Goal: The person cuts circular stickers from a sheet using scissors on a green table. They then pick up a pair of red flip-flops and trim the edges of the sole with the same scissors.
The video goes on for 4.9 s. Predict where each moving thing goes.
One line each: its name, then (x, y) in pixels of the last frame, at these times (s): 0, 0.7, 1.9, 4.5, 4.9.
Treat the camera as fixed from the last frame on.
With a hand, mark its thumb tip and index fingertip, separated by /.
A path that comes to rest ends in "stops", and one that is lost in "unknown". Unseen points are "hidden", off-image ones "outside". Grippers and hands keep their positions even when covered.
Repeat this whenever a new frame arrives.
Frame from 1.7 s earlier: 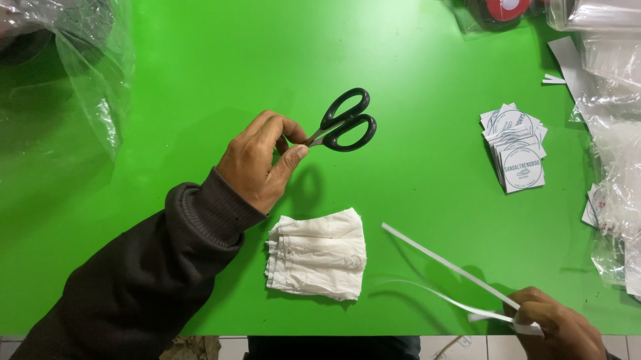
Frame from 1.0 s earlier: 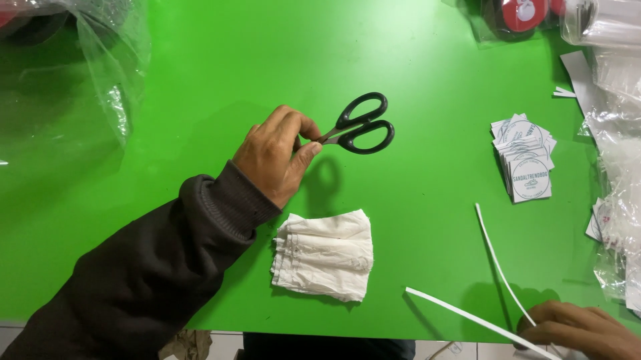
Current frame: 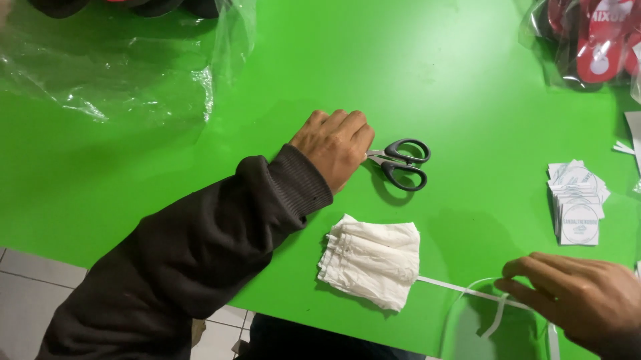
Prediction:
bunch of white paper strips: (496, 298) (508, 332) (537, 317) hidden hidden
left hand: (359, 139)/(357, 142) (365, 148)/(361, 144) outside/(516, 345) unknown
right hand: (513, 295)/(507, 276) (568, 336)/(563, 345) (524, 185)/(530, 176) (361, 164)/(355, 143) (361, 166)/(357, 144)

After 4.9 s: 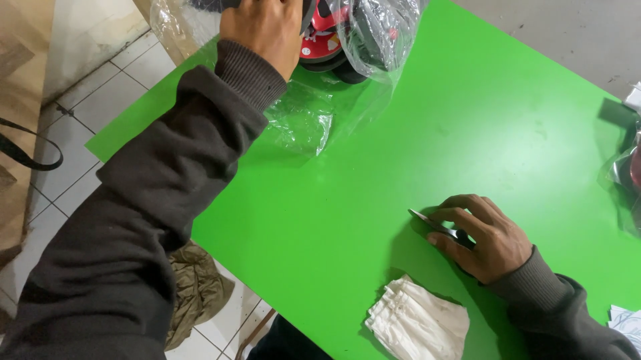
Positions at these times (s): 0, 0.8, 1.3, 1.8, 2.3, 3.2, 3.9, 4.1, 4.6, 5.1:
black-handled scissors: (450, 232) (450, 232) (450, 232) (450, 232) (450, 232) (450, 232) (450, 232) (450, 232) (450, 232) (468, 256)
folded white cloth: (418, 321) (418, 321) (418, 321) (418, 321) (418, 321) (418, 321) (399, 310) (452, 323) (575, 312) (597, 314)
red snowman flip-flop: hidden (488, 191) (483, 243) (572, 265) (574, 278) (543, 208) (515, 169) (505, 161) (512, 161) (545, 178)
red snowman flip-flop: hidden (357, 215) (457, 203) (463, 217) (451, 219) (451, 188) stops
left hand: (282, 13)/outside (376, 230)/(362, 167) (465, 167)/(440, 189) (451, 161)/(421, 168) (448, 155)/(424, 159) (456, 176)/(444, 131) (454, 169)/(443, 161) (455, 164)/(442, 160) (464, 169)/(452, 169) (480, 201)/(469, 187)
right hand: (432, 237)/(433, 217) (464, 251)/(498, 195) (478, 289)/(529, 214) (572, 321)/(582, 249) (620, 343)/(554, 264) (636, 198)/(615, 195) (411, 345)/(403, 305) (465, 348)/(457, 312) (552, 318)/(567, 292) (477, 277)/(475, 248)

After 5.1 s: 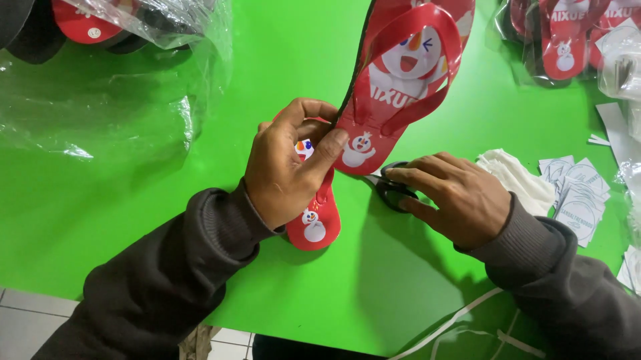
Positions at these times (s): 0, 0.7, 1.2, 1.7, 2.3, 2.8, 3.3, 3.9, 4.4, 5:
black-handled scissors: (388, 182) (465, 193) (468, 225) (471, 218) (469, 217) (477, 225) (467, 226) (469, 236) (468, 240) (467, 244)
red snowman flip-flop: (399, 80) (395, 140) (387, 171) (398, 184) (397, 190) (399, 182) (394, 197) (384, 190) stops
left hand: (346, 134)/(337, 121) (405, 212)/(389, 166) (386, 183)/(346, 105) (383, 207)/(372, 143) (380, 200)/(372, 146) (368, 196)/(367, 132) (359, 190)/(373, 170) (346, 179)/(362, 166) stops
right hand: (399, 199)/(388, 172) (452, 220)/(450, 166) (443, 236)/(464, 199) (452, 219)/(471, 195) (455, 216)/(471, 192) (454, 221)/(478, 198) (445, 242)/(463, 199) (472, 254)/(468, 216) (475, 251)/(466, 221) (472, 258)/(464, 226)

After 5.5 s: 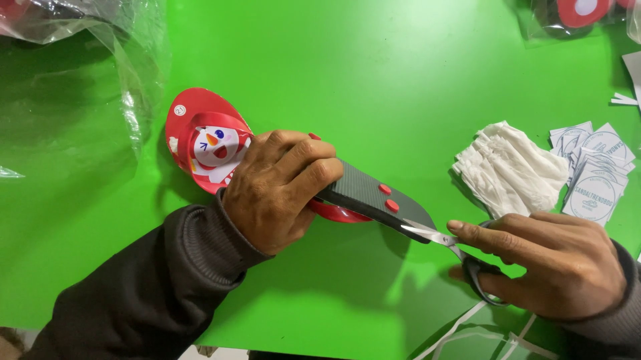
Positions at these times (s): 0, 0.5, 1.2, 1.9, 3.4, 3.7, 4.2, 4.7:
black-handled scissors: (458, 248) (457, 247) (456, 248) (449, 247) (439, 239) (439, 238) (435, 236) (431, 234)
right hand: (465, 261)/(455, 227) (457, 269)/(453, 227) (452, 270)/(451, 228) (449, 264)/(445, 226) (436, 261)/(436, 220) (438, 262)/(436, 220) (432, 257)/(430, 217) (427, 255)/(424, 213)

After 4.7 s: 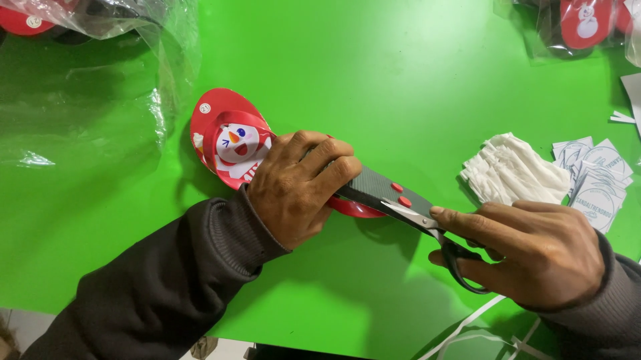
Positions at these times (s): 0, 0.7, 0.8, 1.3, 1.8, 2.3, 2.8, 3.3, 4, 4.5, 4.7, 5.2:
black-handled scissors: (441, 235) (437, 231) (437, 230) (427, 225) (418, 217) (412, 214) (408, 213) (403, 211) (401, 208) (403, 207) (403, 208) (397, 205)
red snowman flip-flop: (369, 190) (367, 190) (368, 190) (367, 189) (367, 188) (365, 188) (364, 188) (363, 188) (356, 186) stops
left hand: (327, 180)/(354, 169) (329, 180)/(354, 168) (327, 180)/(354, 168) (324, 180)/(353, 168) (325, 181)/(351, 167) (324, 184)/(351, 166) (324, 183)/(349, 166) (324, 182)/(349, 166) (317, 186)/(348, 152) (319, 182)/(348, 154) (315, 187)/(347, 154) (320, 180)/(348, 154)
right hand: (436, 256)/(435, 215) (435, 252)/(431, 213) (435, 251)/(432, 213) (425, 248)/(421, 209) (414, 241)/(412, 197) (414, 234)/(407, 193) (411, 234)/(404, 192) (404, 227)/(396, 189) (404, 226)/(396, 190) (405, 230)/(399, 190) (410, 224)/(399, 190) (401, 219)/(394, 189)

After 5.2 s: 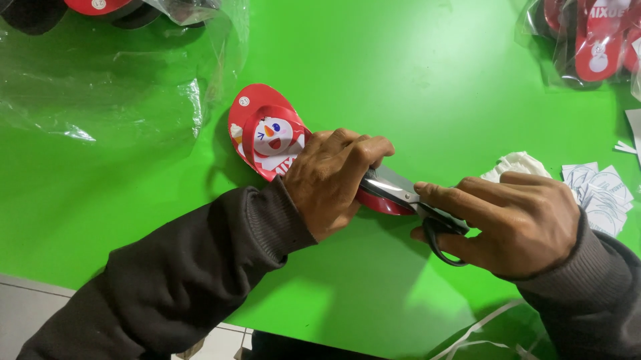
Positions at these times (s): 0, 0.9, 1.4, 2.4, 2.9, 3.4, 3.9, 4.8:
black-handled scissors: (423, 208) (458, 219) (454, 226) (464, 231) (465, 231) (470, 232) (470, 227) (480, 232)
red snowman flip-flop: (386, 186) (396, 188) (395, 189) (400, 199) stops
left hand: (350, 179)/(385, 155) (375, 187)/(365, 136) (377, 197)/(368, 146) (387, 205)/(373, 155) (387, 206)/(375, 154) (389, 206)/(374, 159) (386, 201)/(373, 156) (381, 198)/(368, 140)
right hand: (425, 222)/(422, 193) (433, 247)/(446, 198) (433, 261)/(452, 212) (442, 262)/(461, 217) (447, 271)/(463, 217) (449, 269)/(465, 219) (458, 272)/(468, 215) (458, 272)/(458, 217)

